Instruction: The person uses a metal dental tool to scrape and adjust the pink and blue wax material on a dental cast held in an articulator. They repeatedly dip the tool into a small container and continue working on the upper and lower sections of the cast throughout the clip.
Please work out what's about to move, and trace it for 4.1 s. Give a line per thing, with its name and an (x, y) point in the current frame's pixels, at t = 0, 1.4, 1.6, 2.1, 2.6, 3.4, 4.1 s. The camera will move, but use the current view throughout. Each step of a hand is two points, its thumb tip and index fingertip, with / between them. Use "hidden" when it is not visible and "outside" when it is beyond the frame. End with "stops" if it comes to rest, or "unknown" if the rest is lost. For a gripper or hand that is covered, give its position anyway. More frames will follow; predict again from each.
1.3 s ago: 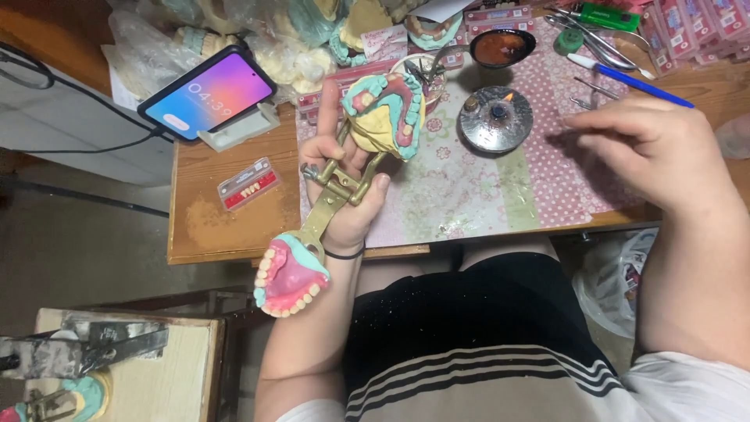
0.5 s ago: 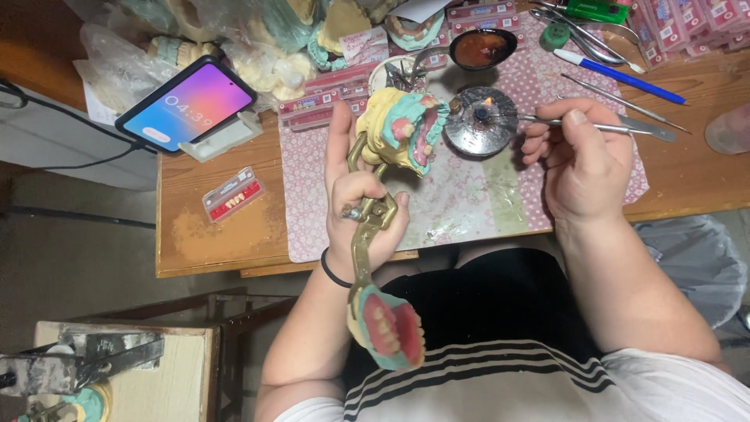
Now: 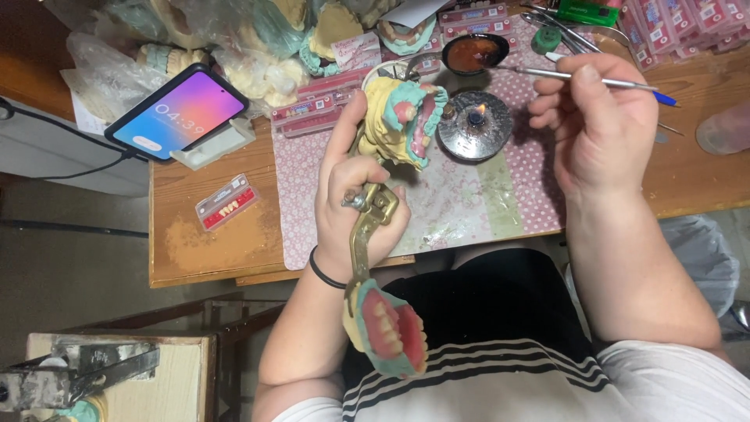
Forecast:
metal dental wax spatula: (567, 76) (501, 167) (503, 167) (509, 162) (506, 163) (509, 164) (558, 84)
left hand: (397, 178)/(382, 172) (384, 197)/(386, 183) (390, 199)/(385, 181) stops
right hand: (578, 66)/(567, 66) (509, 168)/(498, 161) (510, 167)/(499, 160) (522, 167)/(510, 157) (512, 163)/(500, 155) (520, 169)/(507, 159) (572, 72)/(559, 72)

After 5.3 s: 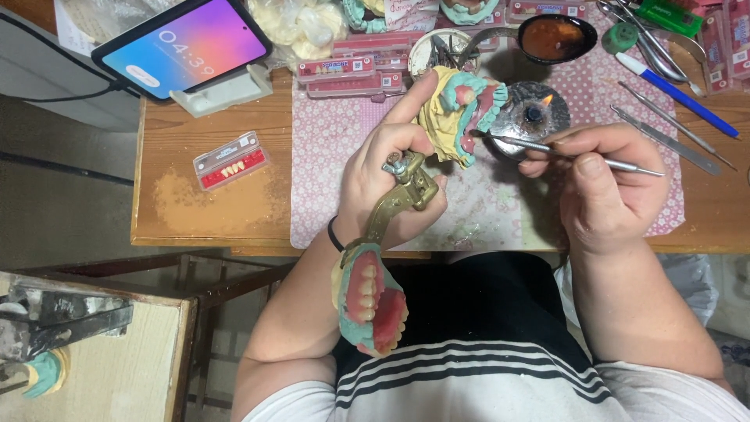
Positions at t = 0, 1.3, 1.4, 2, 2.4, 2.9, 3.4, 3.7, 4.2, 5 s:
metal dental wax spatula: (572, 155) (652, 94) (655, 94) (623, 178) (618, 187) (618, 189) (614, 190) (612, 189) (642, 158) (583, 179)
left hand: (436, 179)/(426, 149) (442, 176)/(426, 148) (444, 174)/(426, 146) stops
right hand: (582, 156)/(567, 146) (668, 93)/(658, 84) (669, 97)/(661, 87) (637, 172)/(610, 168) (636, 181)/(608, 178) (636, 186)/(608, 180) (629, 186)/(603, 179) (626, 186)/(604, 179) (664, 144)/(632, 148) (601, 191)/(569, 172)

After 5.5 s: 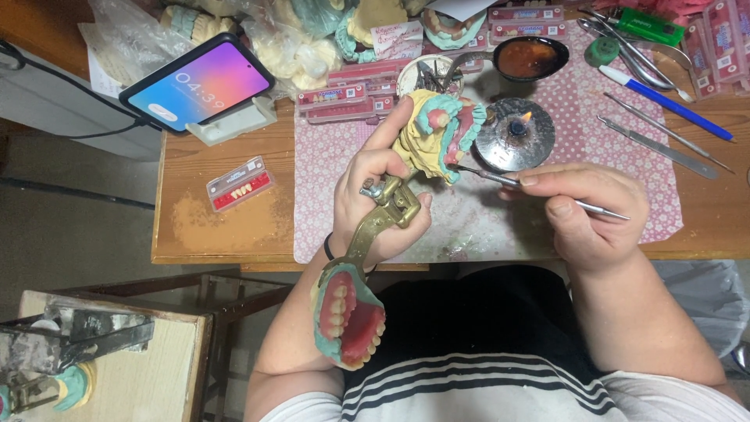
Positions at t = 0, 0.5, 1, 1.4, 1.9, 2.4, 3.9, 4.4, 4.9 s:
metal dental wax spatula: (539, 191) (547, 191) (549, 192) (621, 118) (624, 112) (590, 182) (602, 138) (624, 106) (652, 143)
right hand: (551, 200)/(528, 185) (562, 197)/(536, 184) (561, 204)/(543, 191) (632, 129)/(631, 113) (639, 115)/(627, 110) (607, 182)/(581, 176) (608, 143)/(592, 127) (642, 107)/(621, 103) (659, 131)/(631, 135)

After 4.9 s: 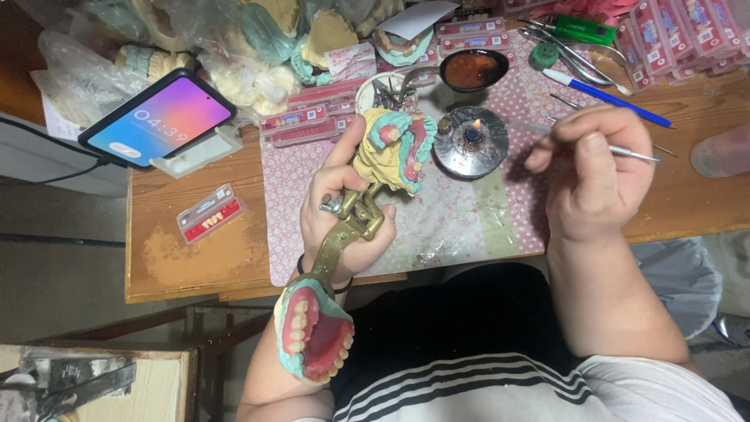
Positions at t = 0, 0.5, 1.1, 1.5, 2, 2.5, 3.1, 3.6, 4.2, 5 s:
brass articulator with dental casts: (356, 216) (353, 215) (352, 217) (339, 218) (323, 218) (324, 217) (320, 221) (338, 230) (352, 215) (354, 215)
metal dental wax spatula: (586, 142) (537, 165) (535, 167) (536, 169) (536, 169) (537, 169) (557, 146) (563, 163) (515, 185) (498, 178)
left hand: (387, 205)/(360, 187) (384, 202)/(355, 185) (383, 201)/(355, 184) (379, 207)/(351, 185) (370, 212)/(335, 190) (371, 211)/(335, 189) (368, 216)/(333, 188) (381, 215)/(353, 195) (380, 207)/(360, 181) (385, 206)/(363, 183)
right hand: (589, 131)/(568, 136) (551, 152)/(531, 161) (547, 153)/(528, 162) (549, 154)/(530, 163) (547, 156)/(529, 164) (549, 155)/(530, 164) (576, 131)/(555, 143) (584, 157)/(555, 157) (521, 195)/(507, 178) (508, 188)/(497, 171)

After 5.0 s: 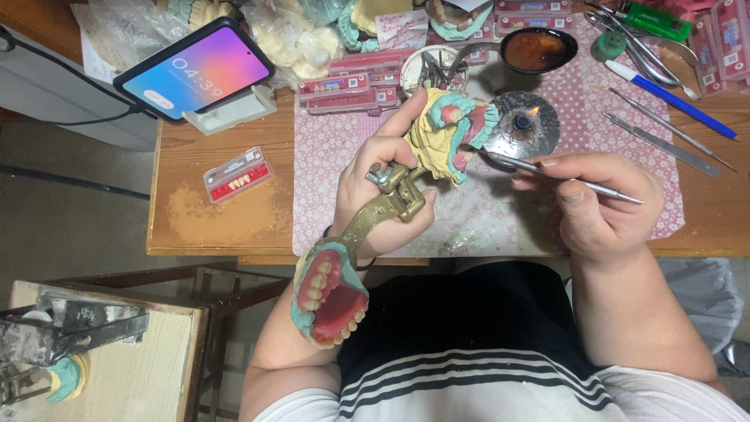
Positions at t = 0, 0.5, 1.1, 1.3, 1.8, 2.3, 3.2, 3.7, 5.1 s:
brass articulator with dental casts: (396, 195) (396, 194) (391, 192) (392, 192) (374, 193) (381, 213) (379, 217) (375, 214) (374, 198)
metal dental wax spatula: (553, 173) (635, 136) (620, 128) (622, 129) (645, 142) (565, 188) (562, 191) (570, 193) (562, 185)
left hand: (428, 189)/(412, 162) (427, 188)/(411, 159) (430, 182)/(404, 158) (428, 183)/(406, 158) (428, 188)/(393, 156) (434, 207)/(396, 183) (433, 217)/(393, 188) (430, 213)/(391, 185) (424, 193)/(386, 168)
right hand: (565, 185)/(552, 166) (650, 136)/(628, 130) (654, 113)/(623, 120) (653, 114)/(624, 121) (668, 129)/(643, 135) (609, 185)/(570, 182) (608, 183)/(576, 185) (616, 192)/(586, 189) (599, 188)/(570, 181)

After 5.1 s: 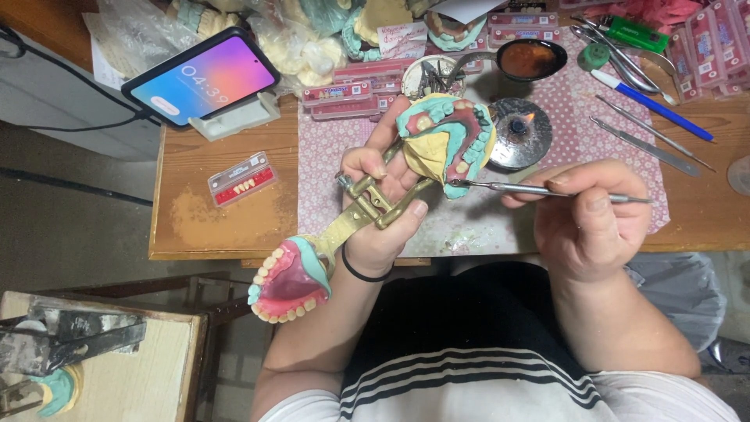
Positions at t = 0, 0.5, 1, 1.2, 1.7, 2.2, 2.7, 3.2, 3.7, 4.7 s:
brass articulator with dental casts: (371, 205) (371, 203) (371, 203) (371, 203) (372, 201) (371, 200) (371, 198) (405, 210) (409, 207) (412, 206)
metal dental wax spatula: (551, 191) (554, 182) (540, 171) (537, 173) (539, 173) (544, 164) (544, 161) (611, 125) (603, 151) (611, 136)
left hand: (420, 200)/(383, 176) (419, 200)/(382, 176) (420, 200)/(381, 175) (420, 199)/(381, 175) (421, 197)/(382, 174) (422, 198)/(383, 174) (422, 196)/(386, 171) (436, 190)/(415, 182) (437, 187)/(420, 175) (436, 187)/(425, 177)
right hand: (585, 193)/(558, 187) (589, 176)/(559, 176) (580, 161)/(551, 161) (573, 166)/(548, 164) (574, 169)/(549, 167) (582, 158)/(559, 157) (585, 153)/(561, 153) (632, 113)/(610, 120) (622, 148)/(595, 144) (626, 133)/(593, 124)

